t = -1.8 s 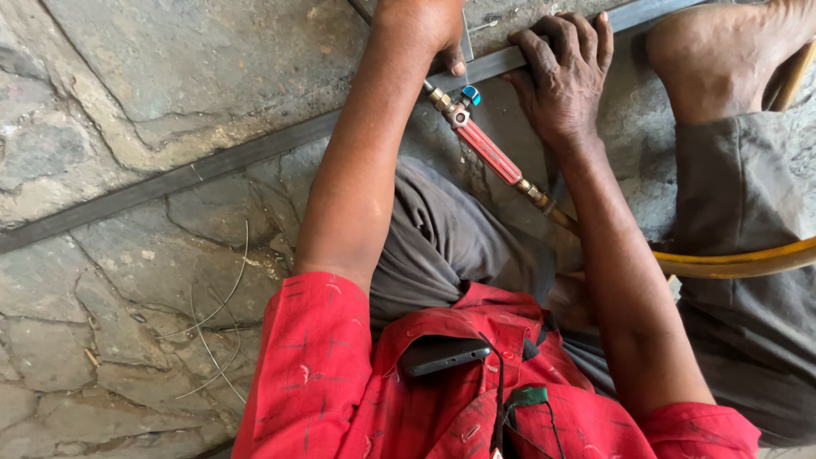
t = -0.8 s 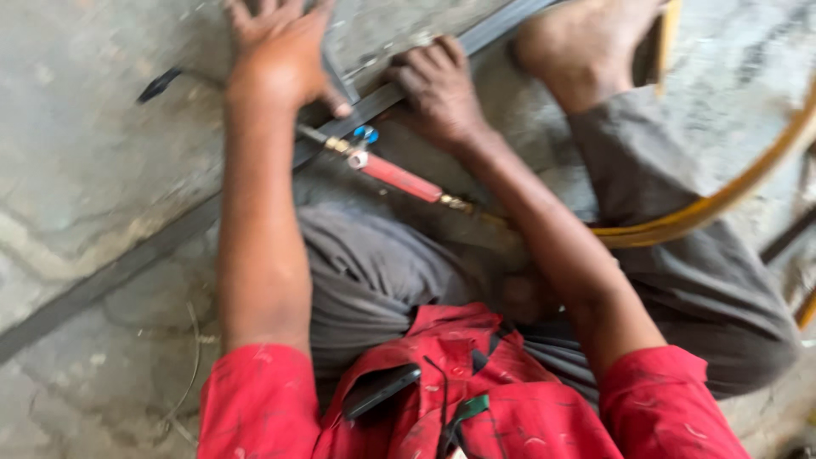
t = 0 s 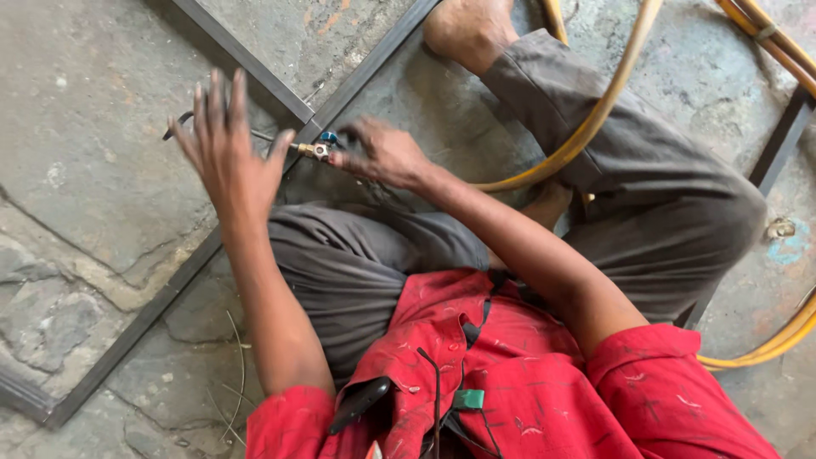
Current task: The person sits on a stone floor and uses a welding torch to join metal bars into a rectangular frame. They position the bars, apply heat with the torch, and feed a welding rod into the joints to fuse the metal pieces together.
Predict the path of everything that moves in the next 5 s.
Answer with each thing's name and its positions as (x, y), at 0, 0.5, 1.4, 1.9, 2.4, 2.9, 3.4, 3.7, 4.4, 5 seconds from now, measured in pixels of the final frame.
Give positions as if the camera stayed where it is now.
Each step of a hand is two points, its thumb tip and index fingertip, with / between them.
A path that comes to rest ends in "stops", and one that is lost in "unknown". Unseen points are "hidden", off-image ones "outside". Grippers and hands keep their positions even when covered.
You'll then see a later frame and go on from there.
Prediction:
welding torch with red handle: (338, 158) (395, 179) (494, 253) (492, 259) (492, 259) (492, 259) (492, 259) (492, 259) (516, 217) (476, 217)
yellow gas hose: (593, 125) (681, 194) (717, 306) (773, 237) (773, 237) (773, 237) (773, 237) (773, 237) (773, 237) (536, 50)
small grey stone chip: hidden hidden hidden hidden hidden (432, 86) (372, 155) (359, 159) (411, 160) (411, 160)
left hand: (292, 142)/(238, 82) (260, 318)/(235, 314) (209, 383)/(161, 392) (308, 193)/(250, 163) (302, 207)/(263, 195) (328, 179)/(299, 163) (332, 179)/(310, 169) (332, 176)/(305, 160) (173, 132)/(146, 125) (181, 144)/(139, 133)
right hand: (339, 162)/(346, 131) (403, 198)/(417, 179) (489, 256)/(484, 250) (530, 208)/(525, 183) unknown

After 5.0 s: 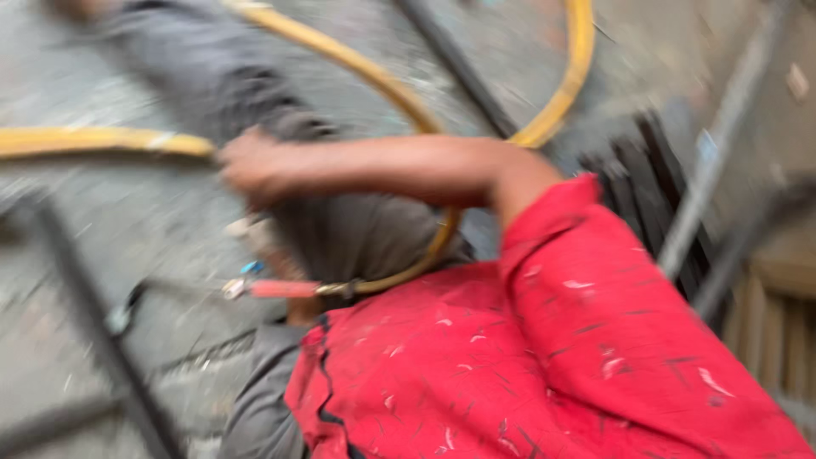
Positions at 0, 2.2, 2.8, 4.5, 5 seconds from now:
yellow gas hose: (179, 144) outside stops
spark lighter with orange end: hidden (62, 279) (111, 301) (171, 260) (171, 260)
left hand: (95, 352)/(68, 363) (134, 255)/(79, 257) (158, 291)/(134, 284) (92, 214)/(100, 234) (101, 224)/(109, 231)
right hand: (258, 215)/(247, 184) (127, 109)/(98, 60) (314, 158)/(306, 136) (89, 162)/(73, 135) (98, 204)/(66, 204)

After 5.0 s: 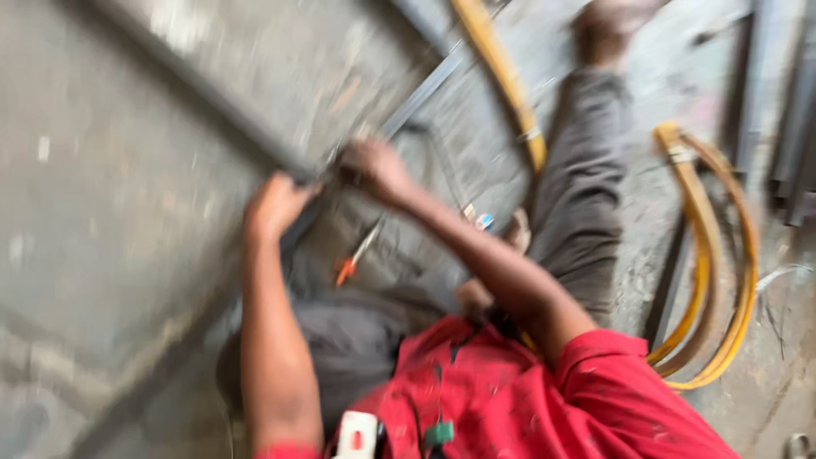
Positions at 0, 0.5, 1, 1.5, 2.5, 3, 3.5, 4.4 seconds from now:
welding torch with red handle: (477, 227) (477, 227) (477, 227) (477, 227) (477, 227) (503, 279) (540, 303) (542, 307)
hammer with wooden handle: hidden hidden hidden hidden hidden hidden (367, 174) outside
left hand: (327, 180)/(305, 181) (343, 189)/(331, 189) (338, 187)/(325, 192) (339, 188)/(323, 191) (300, 156)/(284, 164) unknown
right hand: (346, 169)/(332, 155) (345, 183)/(346, 167) (345, 178)/(347, 165) (391, 140)/(381, 135) (492, 186)/(500, 153) (492, 223)/(487, 205) (488, 262)/(489, 226) (512, 238)/(518, 212)

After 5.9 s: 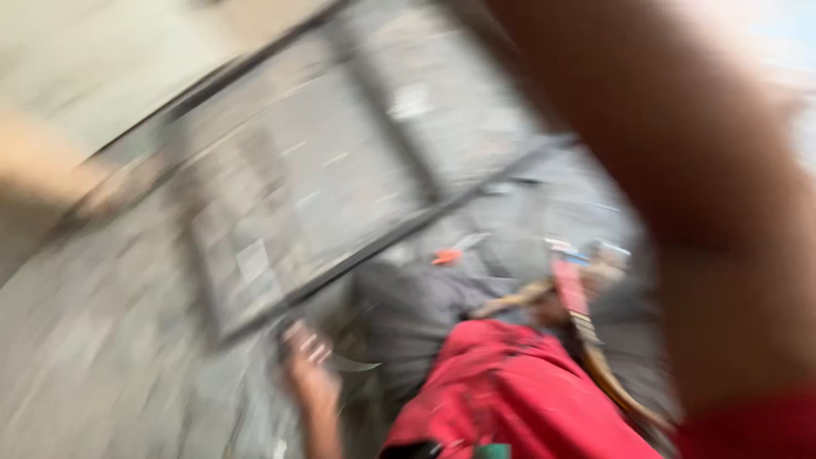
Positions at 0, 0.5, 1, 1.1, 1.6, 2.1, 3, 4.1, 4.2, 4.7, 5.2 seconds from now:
welding torch with red handle: (567, 283) (567, 283) (567, 283) (567, 283) (558, 267) (557, 259) (569, 275) (622, 311) stops
spark lighter with orange end: (459, 250) (459, 250) (459, 250) (459, 250) (459, 250) (459, 250) (459, 250) (459, 250) (517, 219) (556, 209) (551, 208)
thin welding rod: (347, 365) (314, 352) (373, 275) (398, 248) (450, 191) (472, 199) (474, 203) (571, 283) stops
left hand: (293, 335)/(302, 341) (289, 357)/(290, 356) (370, 283)/(367, 280) (388, 253)/(386, 249) (485, 217)/(482, 215) (492, 219)/(488, 218) (490, 217)/(487, 216) (487, 287)/(488, 271) (460, 276)/(457, 252) (503, 239)/(503, 240) (517, 242)/(517, 235)

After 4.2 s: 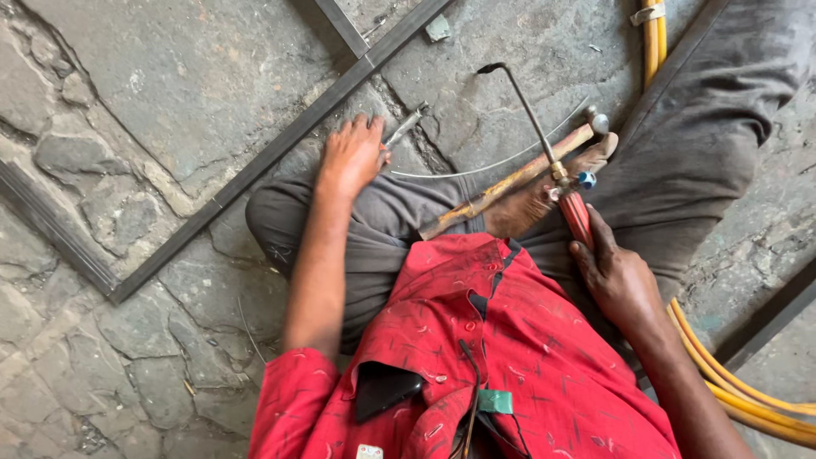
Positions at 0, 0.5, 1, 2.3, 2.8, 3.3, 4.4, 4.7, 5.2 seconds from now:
welding torch with red handle: (575, 213) (580, 213) (577, 210) (595, 202) (602, 221) (599, 229) (591, 236) (591, 235) (585, 232)
spark lighter with orange end: (400, 133) (448, 110) (456, 90) (495, 136) stops
left hand: (392, 156)/(382, 125) (433, 101)/(434, 99) (448, 108)/(451, 91) (567, 186)/(595, 154) (593, 199)/(593, 180) (616, 189)/(609, 160) (610, 180)/(602, 171) (609, 185)/(613, 163) (589, 206)/(591, 182)
right hand: (578, 246)/(594, 205) (577, 245)/(591, 205) (577, 244)/(591, 205) (597, 242)/(601, 203) (597, 248)/(594, 205) stops

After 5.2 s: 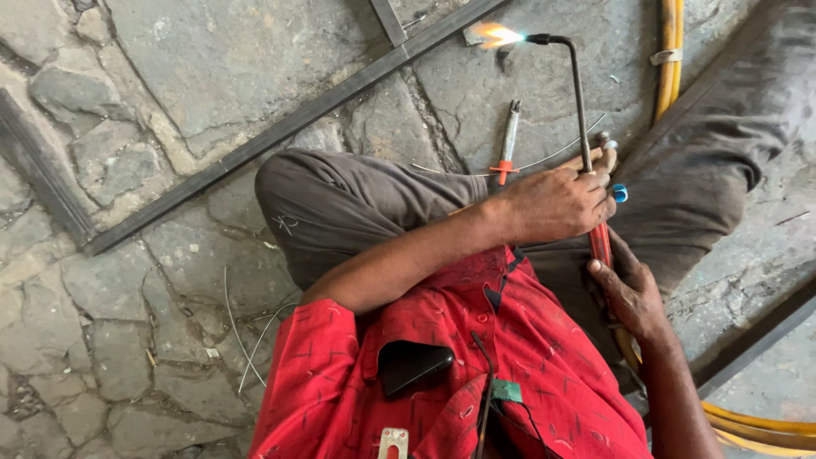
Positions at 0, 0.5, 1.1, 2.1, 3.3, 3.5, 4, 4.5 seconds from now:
welding torch with red handle: (598, 232) (597, 232) (589, 226) (601, 230) (548, 213) (546, 216) (534, 201) (529, 201)
thin welding rod: (528, 166) (528, 166) (528, 166) (513, 163) (536, 201) (535, 200) (580, 148) (582, 151)
left hand: (596, 215)/(601, 192) (599, 209)/(593, 188) (510, 191)/(500, 158) (467, 172)/(461, 159) (515, 198)/(532, 174) (508, 186)/(518, 175) (548, 164)/(524, 159) (551, 166)/(530, 161)
right hand: (593, 263)/(601, 226) (592, 264)/(600, 228) (586, 263)/(594, 225) (594, 263)/(601, 223) (541, 244)/(550, 216) (542, 245)/(548, 219) (526, 236)/(547, 194) (523, 234)/(544, 192)

